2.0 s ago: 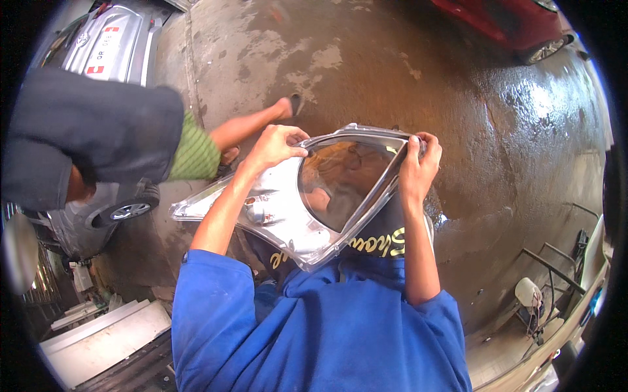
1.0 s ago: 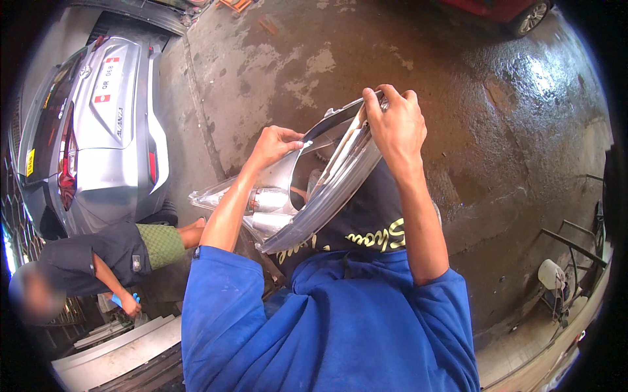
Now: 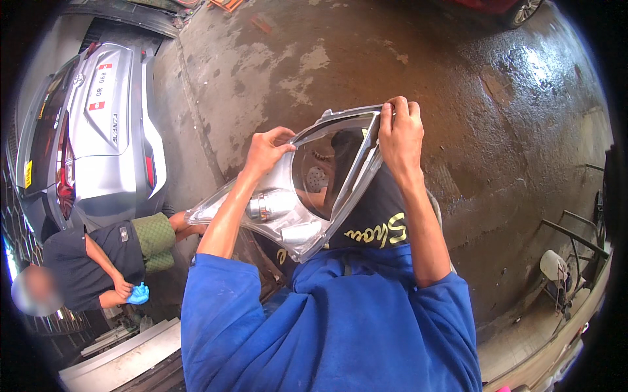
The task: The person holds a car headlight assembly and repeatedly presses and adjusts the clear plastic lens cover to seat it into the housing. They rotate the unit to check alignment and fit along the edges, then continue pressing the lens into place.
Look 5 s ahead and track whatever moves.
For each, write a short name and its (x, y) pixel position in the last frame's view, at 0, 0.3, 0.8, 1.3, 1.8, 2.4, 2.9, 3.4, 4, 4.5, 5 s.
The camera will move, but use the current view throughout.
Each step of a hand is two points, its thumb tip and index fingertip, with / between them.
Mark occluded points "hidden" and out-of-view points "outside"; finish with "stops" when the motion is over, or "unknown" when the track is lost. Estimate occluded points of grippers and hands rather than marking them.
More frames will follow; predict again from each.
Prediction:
left hand: (293, 148)/(293, 135) (291, 148)/(291, 135) (287, 150)/(288, 137) (286, 151)/(285, 138) (283, 153)/(283, 139) (285, 153)/(293, 138) (286, 153)/(295, 138) (287, 154)/(295, 139) stops
right hand: (388, 103)/(390, 103) (387, 112)/(390, 101) (402, 118)/(393, 111) (402, 120)/(397, 119) (404, 123)/(401, 123) (405, 125)/(402, 124) (405, 114)/(401, 122) (401, 117)/(403, 123) (403, 118)/(407, 122) (402, 118)/(406, 121) (405, 121)/(400, 117)

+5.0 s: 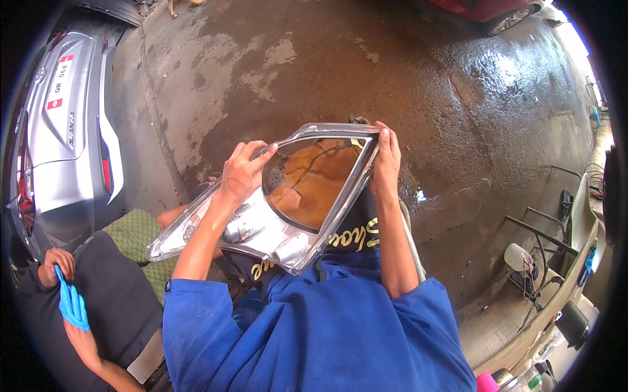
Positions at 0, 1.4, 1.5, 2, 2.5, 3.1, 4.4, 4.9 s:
clear and chrome car headlight assembly: (272, 201) (274, 203) (276, 202) (273, 210) (272, 205) (273, 207) (253, 208) (249, 209)
left hand: (256, 164)/(276, 145) (260, 167)/(278, 148) (267, 160)/(285, 143) (164, 243)/(150, 249) (178, 236)/(171, 239) (178, 238)/(172, 239) (196, 217)/(183, 222) (195, 216)/(179, 220)
right hand: (384, 128)/(377, 123) (384, 128)/(379, 121) (394, 127)/(389, 121) (410, 129)/(404, 122) (424, 131)/(419, 122) (426, 140)/(434, 129) (224, 191)/(226, 185) (224, 191)/(224, 184)

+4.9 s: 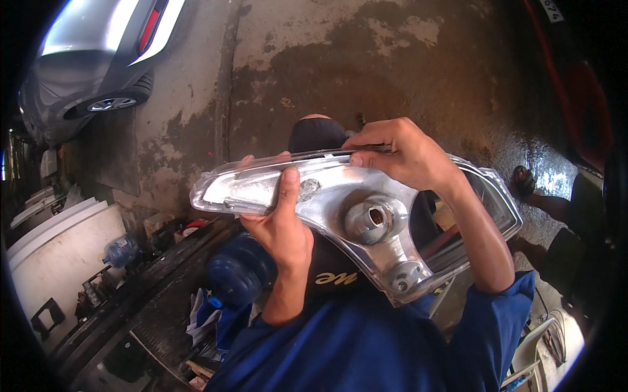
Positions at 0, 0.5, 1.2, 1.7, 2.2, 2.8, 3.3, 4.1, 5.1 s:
clear and chrome car headlight assembly: (381, 212) (374, 210) (373, 210) (368, 208) (370, 206) (386, 203) (386, 201) (408, 204) (411, 196)
left hand: (292, 170)/(250, 155) (298, 171)/(255, 154) (296, 172)/(255, 154) (295, 171)/(256, 152) (293, 162)/(254, 147) (289, 164)/(246, 146) (283, 160)/(244, 141) (262, 170)/(228, 150) (319, 165)/(290, 138)
right hand: (354, 162)/(347, 147) (340, 166)/(331, 147) (347, 155)/(344, 144) (347, 147)/(348, 140) (352, 148)/(349, 138) (409, 156)/(401, 130) (420, 162)/(410, 136) (459, 164)/(451, 153) (482, 160)/(475, 153)

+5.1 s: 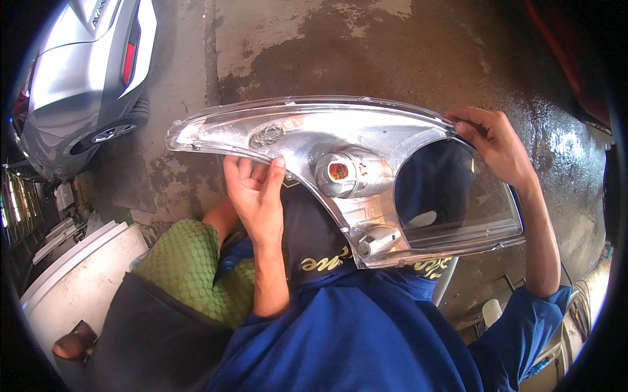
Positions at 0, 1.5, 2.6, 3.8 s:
clear and chrome car headlight assembly: (375, 176) (422, 127) (467, 91) (479, 176)
left hand: (278, 160)/(248, 141) (359, 195)/(344, 169) (343, 100)/(336, 36) (460, 127)/(467, 99)
right hand: (457, 125)/(449, 118) (504, 141)/(493, 128) (507, 161)/(495, 139) (504, 133)/(504, 113)

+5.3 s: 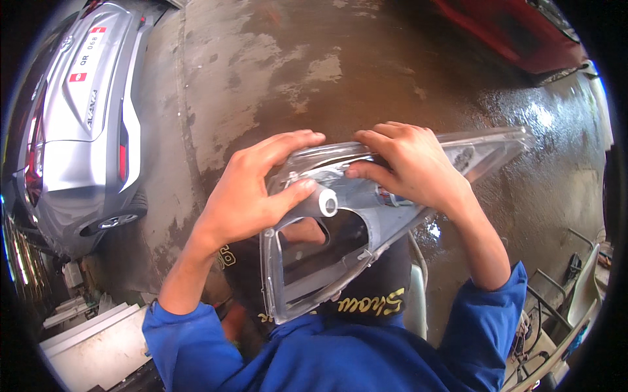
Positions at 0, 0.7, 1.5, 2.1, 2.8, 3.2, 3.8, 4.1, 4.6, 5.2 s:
clear and chrome car headlight assembly: (361, 211) (355, 209) (363, 205) (358, 209) (335, 214) (327, 210) (324, 207) (325, 207) (326, 208) (319, 212)
left hand: (307, 189)/(313, 138) (291, 197)/(290, 152) (297, 199)/(289, 161) (293, 204)/(289, 167) (283, 205)/(282, 174) (273, 197)/(273, 176) (270, 193)/(271, 179) (269, 191)/(271, 178) (264, 191)/(267, 184) (267, 201)/(264, 188)
right hand: (356, 175)/(364, 139) (353, 169)/(370, 146) (369, 154)/(387, 133) (366, 154)/(382, 130) (308, 166)/(302, 138) (303, 161)/(296, 140) (296, 164)/(292, 138) (295, 164)/(290, 137) (291, 168)/(289, 143) (276, 183)/(287, 145)

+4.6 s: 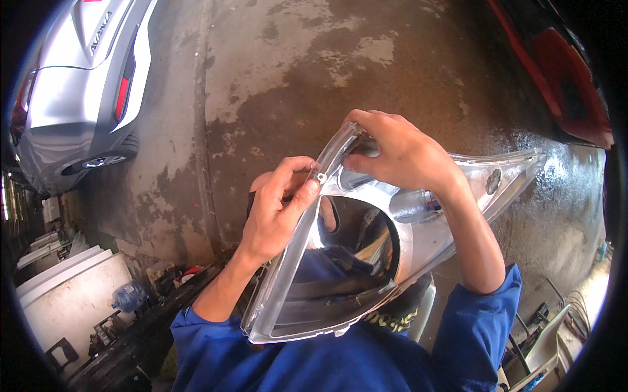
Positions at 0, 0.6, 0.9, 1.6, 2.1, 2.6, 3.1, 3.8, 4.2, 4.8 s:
clear and chrome car headlight assembly: (383, 220) (377, 224) (378, 227) (371, 240) (374, 246) (373, 244) (369, 246) (372, 248) (372, 248) (373, 254)
left hand: (315, 182)/(316, 170) (316, 195)/(313, 176) (317, 198)/(312, 180) (331, 217)/(319, 193) (333, 219)/(325, 196) (329, 216)/(318, 201) (332, 219)/(314, 211) (329, 219)/(316, 211) (329, 219)/(317, 212) (314, 246)/(296, 215)
right hand: (351, 159)/(351, 126) (333, 175)/(351, 128) (334, 174)/(348, 130) (351, 192)/(352, 134) (349, 202)/(355, 142) (349, 194)/(356, 151) (343, 194)/(352, 156) (341, 192)/(348, 156) (342, 194)/(348, 156) (346, 178)/(351, 136)

